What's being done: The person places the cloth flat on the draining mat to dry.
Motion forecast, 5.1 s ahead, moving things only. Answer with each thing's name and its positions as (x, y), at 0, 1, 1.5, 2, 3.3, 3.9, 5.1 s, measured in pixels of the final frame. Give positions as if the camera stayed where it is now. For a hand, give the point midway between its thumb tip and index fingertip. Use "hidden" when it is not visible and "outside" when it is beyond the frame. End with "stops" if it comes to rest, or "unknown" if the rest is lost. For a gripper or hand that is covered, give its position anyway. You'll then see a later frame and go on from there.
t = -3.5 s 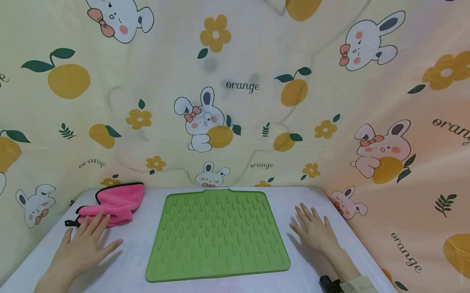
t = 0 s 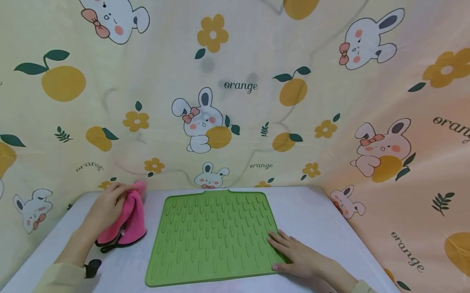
pink cloth with black trim: (128, 216) (192, 202) (218, 213) (225, 224) (220, 224) (221, 227) (215, 220)
left hand: (136, 191) (195, 177) (224, 193) (224, 222) (215, 205) (216, 214) (198, 208)

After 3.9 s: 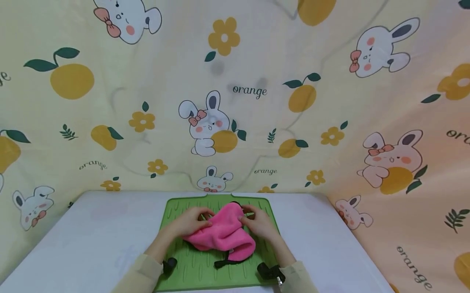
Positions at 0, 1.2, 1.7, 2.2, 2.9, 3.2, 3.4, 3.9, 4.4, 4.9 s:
pink cloth with black trim: (223, 232) (217, 225) stops
left hand: (219, 219) (201, 212) (198, 219) (196, 226) (195, 244) (195, 234) (196, 222) (198, 213) (199, 214) (194, 218)
right hand: (244, 211) (243, 201) (241, 202) (249, 216) (253, 241) (257, 232) (260, 223) (260, 215) (258, 219) (262, 228)

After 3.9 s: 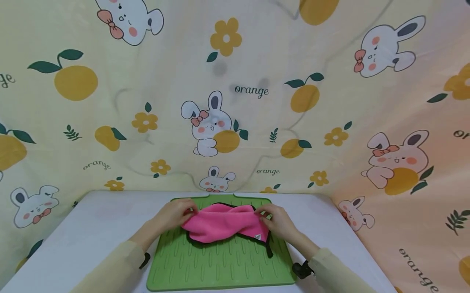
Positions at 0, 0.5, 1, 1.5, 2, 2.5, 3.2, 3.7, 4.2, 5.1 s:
pink cloth with black trim: (224, 223) (224, 223) (222, 224) (221, 224) (221, 224) (222, 224) (219, 233) (218, 241) stops
left hand: (200, 213) (201, 214) (196, 218) (198, 242) (201, 244) (195, 236) (189, 259) (186, 278) (185, 285) (194, 219)
right hand: (262, 216) (260, 220) (264, 229) (259, 242) (260, 241) (265, 239) (268, 257) (267, 274) (267, 278) (260, 222)

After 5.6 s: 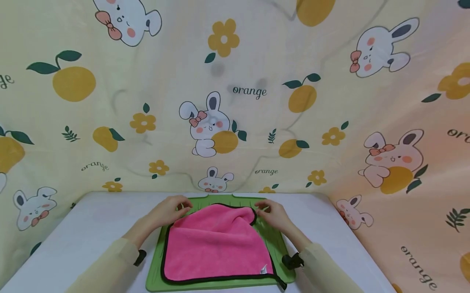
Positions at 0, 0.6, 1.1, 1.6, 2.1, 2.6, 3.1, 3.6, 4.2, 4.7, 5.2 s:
left hand: (196, 209) (200, 215) (199, 207) (201, 220) (201, 219) (194, 209) (193, 209) (191, 201) (194, 204) (194, 207) (198, 238)

